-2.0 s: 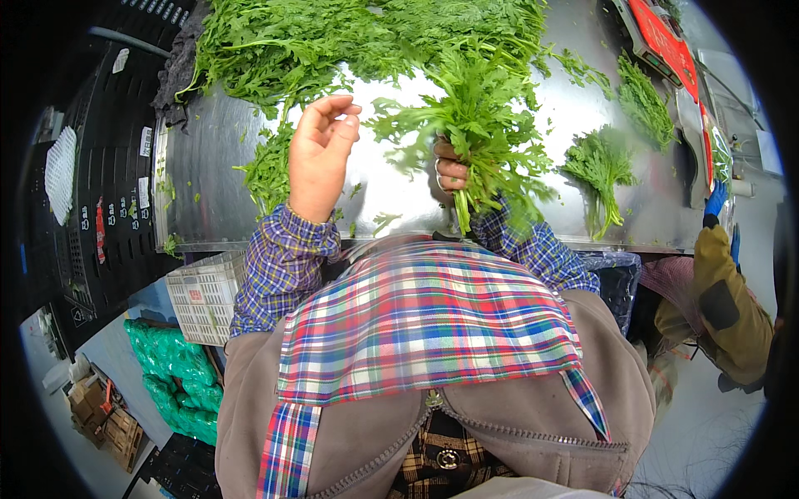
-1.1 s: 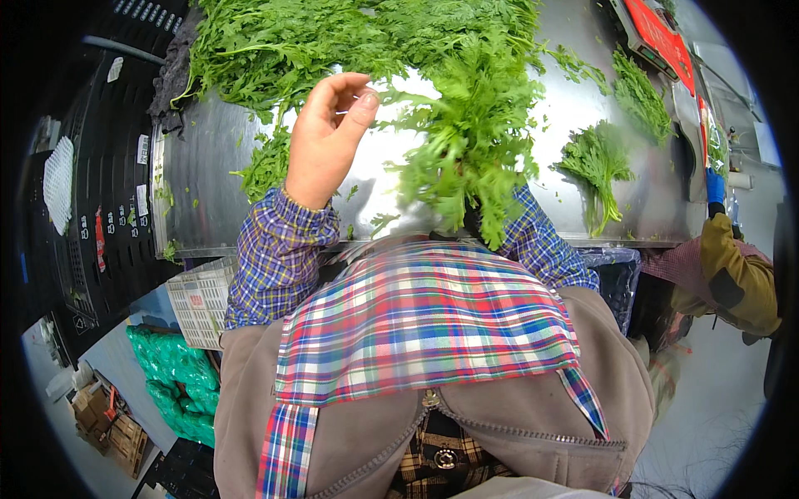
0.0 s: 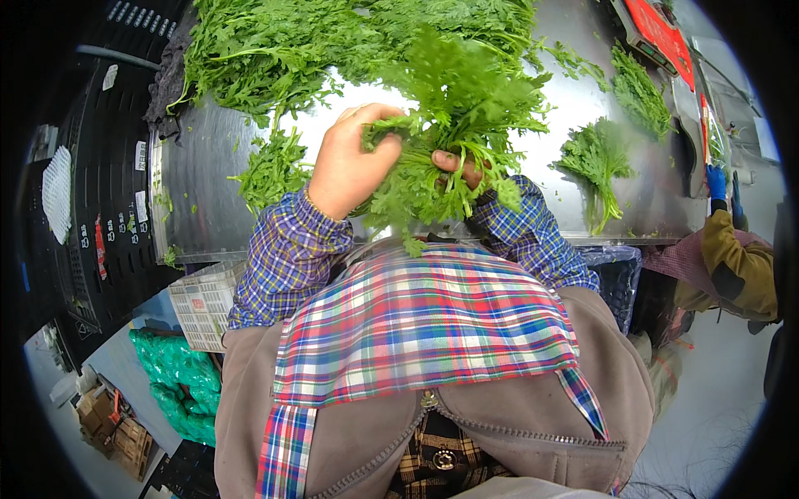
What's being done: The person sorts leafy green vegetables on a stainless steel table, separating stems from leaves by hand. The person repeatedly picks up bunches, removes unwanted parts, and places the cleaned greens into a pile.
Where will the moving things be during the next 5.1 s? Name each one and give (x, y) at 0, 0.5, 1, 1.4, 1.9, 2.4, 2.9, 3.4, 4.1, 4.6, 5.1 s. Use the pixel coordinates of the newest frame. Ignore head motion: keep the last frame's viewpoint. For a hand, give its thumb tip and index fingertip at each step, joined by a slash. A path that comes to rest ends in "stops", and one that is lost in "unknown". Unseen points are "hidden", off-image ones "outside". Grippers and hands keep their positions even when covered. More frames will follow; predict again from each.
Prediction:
bunch of leafy greens: (449, 135) (430, 134) (435, 132) (443, 141) (460, 137) (441, 147) (451, 152) (446, 151) (455, 151) (438, 130) (448, 142)
left hand: (398, 140)/(399, 116) (398, 123)/(398, 114) (361, 119)/(344, 89) (332, 139)/(321, 115) (407, 203)/(384, 175) (372, 144)/(375, 113) (427, 208)/(413, 188) (403, 164)/(393, 159) (380, 163)/(379, 140) (354, 155)/(347, 130) (426, 181)/(421, 144)
right hand: (427, 155)/(426, 138) (438, 165)/(418, 146) (456, 155)/(428, 142) (446, 150)/(427, 137) (458, 136)/(433, 128) (429, 162)/(419, 142) (436, 155)/(424, 138) (431, 157)/(428, 139) (464, 151)/(437, 141) (455, 138)/(435, 140) (431, 174)/(416, 156)

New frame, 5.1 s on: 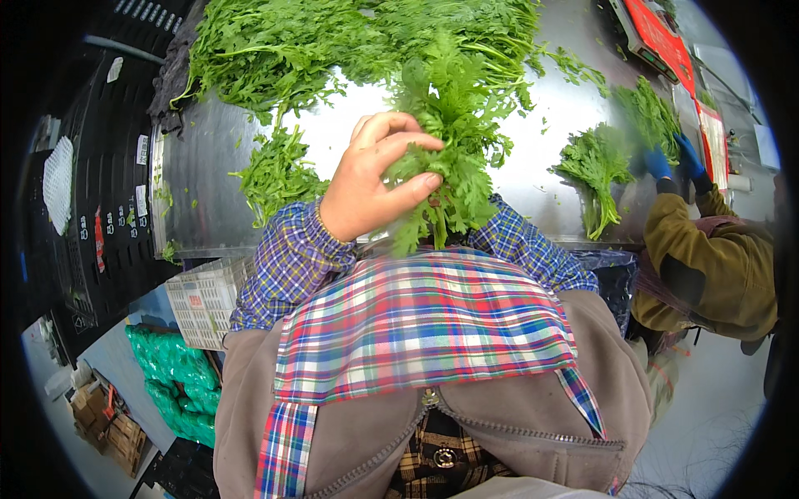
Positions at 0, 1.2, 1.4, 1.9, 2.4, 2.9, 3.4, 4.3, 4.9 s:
bunch of leafy greens: (449, 143) (456, 131) (459, 133) (453, 131) (451, 133) (455, 129) (461, 127) (468, 134) (471, 135)
left hand: (427, 180)/(423, 143) (348, 148)/(346, 138) (417, 148)/(422, 134) (419, 159)/(435, 138) (400, 157)/(414, 140) (405, 152)/(410, 137) (335, 125)/(344, 105) (409, 174)/(407, 161) (421, 177)/(420, 164)
right hand: (431, 175)/(417, 157) (470, 163)/(453, 154) (459, 161)/(437, 150) (433, 170)/(422, 157) (452, 150)/(430, 148) (456, 142)/(436, 143) (465, 135)/(450, 139) (469, 140)/(448, 145) (465, 154)/(444, 151)

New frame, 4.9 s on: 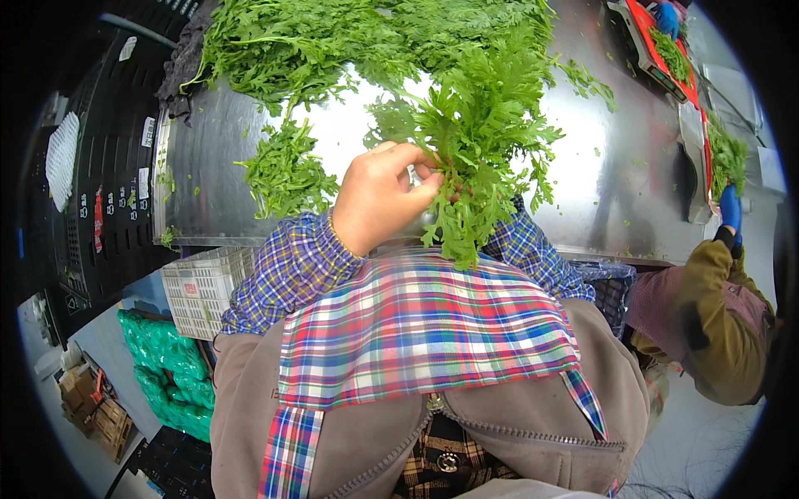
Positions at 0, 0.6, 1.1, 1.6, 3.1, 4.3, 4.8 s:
left hand: (430, 178)/(430, 164) (417, 170)/(416, 166) (288, 155)/(282, 149) (448, 169)/(431, 159) (408, 139)/(417, 114) (450, 168)/(464, 160) (420, 122)/(420, 79)
right hand: (473, 159)/(452, 154) (477, 150)/(469, 159) (486, 145)/(468, 147) (449, 161)/(425, 151) (450, 161)/(426, 157) (469, 157)/(439, 150) (473, 160)/(449, 140)

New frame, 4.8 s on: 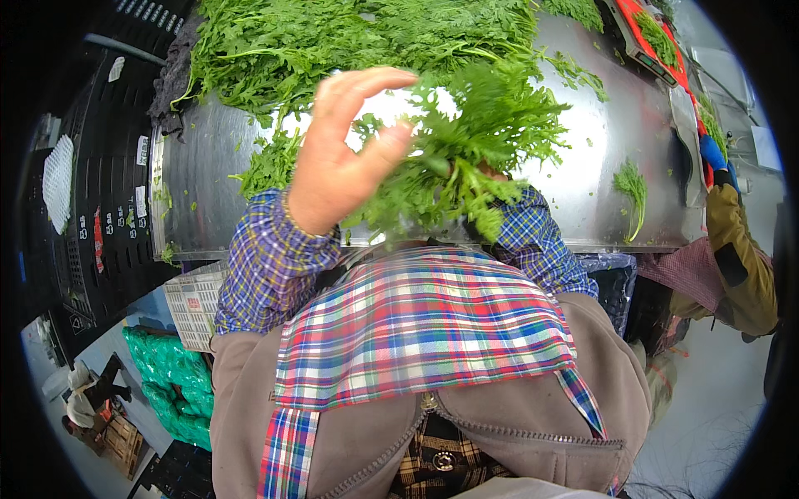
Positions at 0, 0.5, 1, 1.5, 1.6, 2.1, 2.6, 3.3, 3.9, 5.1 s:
bunch of leafy greens: (464, 152) (450, 152) (448, 157) (471, 142) (473, 150) (453, 160) (439, 153) (436, 141) (440, 142) (427, 144)
left hand: (405, 127)/(403, 85) (394, 135)/(380, 108) (419, 168)/(397, 90) (441, 172)/(448, 111) (452, 188)/(461, 123) (390, 206)/(412, 193) (375, 201)/(389, 176) (382, 196)/(384, 190) (423, 166)/(418, 161) (417, 180)/(423, 170)
right hand: (464, 159)/(439, 141) (430, 180)/(430, 145) (446, 159)/(423, 146) (433, 149)/(416, 137) (434, 153)/(418, 136) (443, 166)/(442, 144) (437, 167)/(431, 145) (434, 152)/(434, 159) (417, 173)/(408, 167) (436, 152)/(413, 158)

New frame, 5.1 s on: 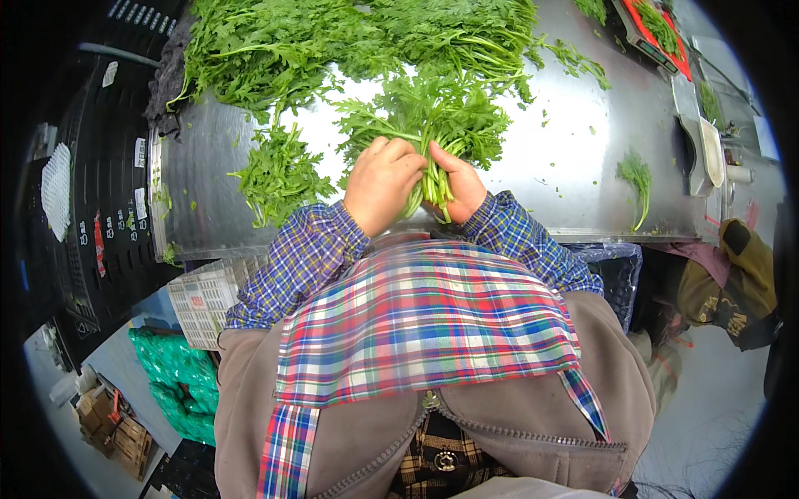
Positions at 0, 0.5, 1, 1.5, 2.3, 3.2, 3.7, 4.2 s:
bunch of leafy greens: (427, 135) (426, 141) (423, 139) (425, 139) (432, 134) (454, 171) (449, 172) (467, 145)
left hand: (417, 172)/(423, 161) (367, 181)/(372, 176) (411, 166)/(403, 153) (392, 186)/(387, 174) (260, 194)/(257, 173) (418, 171)/(430, 149) (412, 170)/(414, 134) (431, 174)/(443, 138)
right hand: (436, 142)/(413, 149) (426, 150)/(398, 148) (431, 152)/(413, 155) (429, 140)/(404, 138) (424, 147)/(408, 147) (445, 150)/(428, 145) (444, 138)/(427, 132) (448, 151)/(432, 145)

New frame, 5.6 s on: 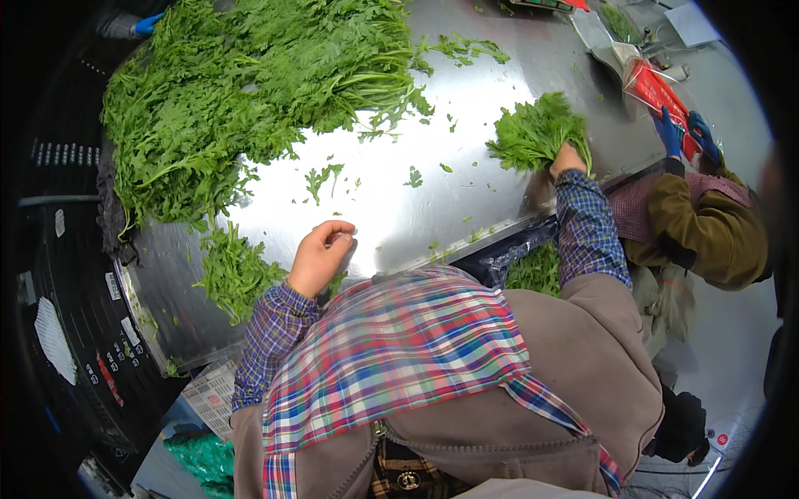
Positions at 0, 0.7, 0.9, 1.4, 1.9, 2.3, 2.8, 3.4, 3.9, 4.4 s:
handful of long-stemmed greens: hidden hidden hidden hidden hidden (363, 91) (363, 91) (347, 94) (332, 108) (325, 123)
left hand: (347, 239)/(351, 231) (341, 246)/(345, 238) (343, 246)/(347, 238) (347, 250)/(351, 243) (347, 252)/(351, 245) (350, 255)/(353, 249) (347, 257)/(351, 250) (347, 252)/(352, 245) stops
right hand: (559, 157)/(567, 142) (563, 166)/(575, 145) (564, 171)/(572, 163) (573, 168)/(578, 166) (570, 169)/(570, 168) (544, 137)/(548, 125) (404, 97)/(394, 52) (400, 90)/(393, 77) (364, 138)/(375, 115) (338, 130)/(347, 131)

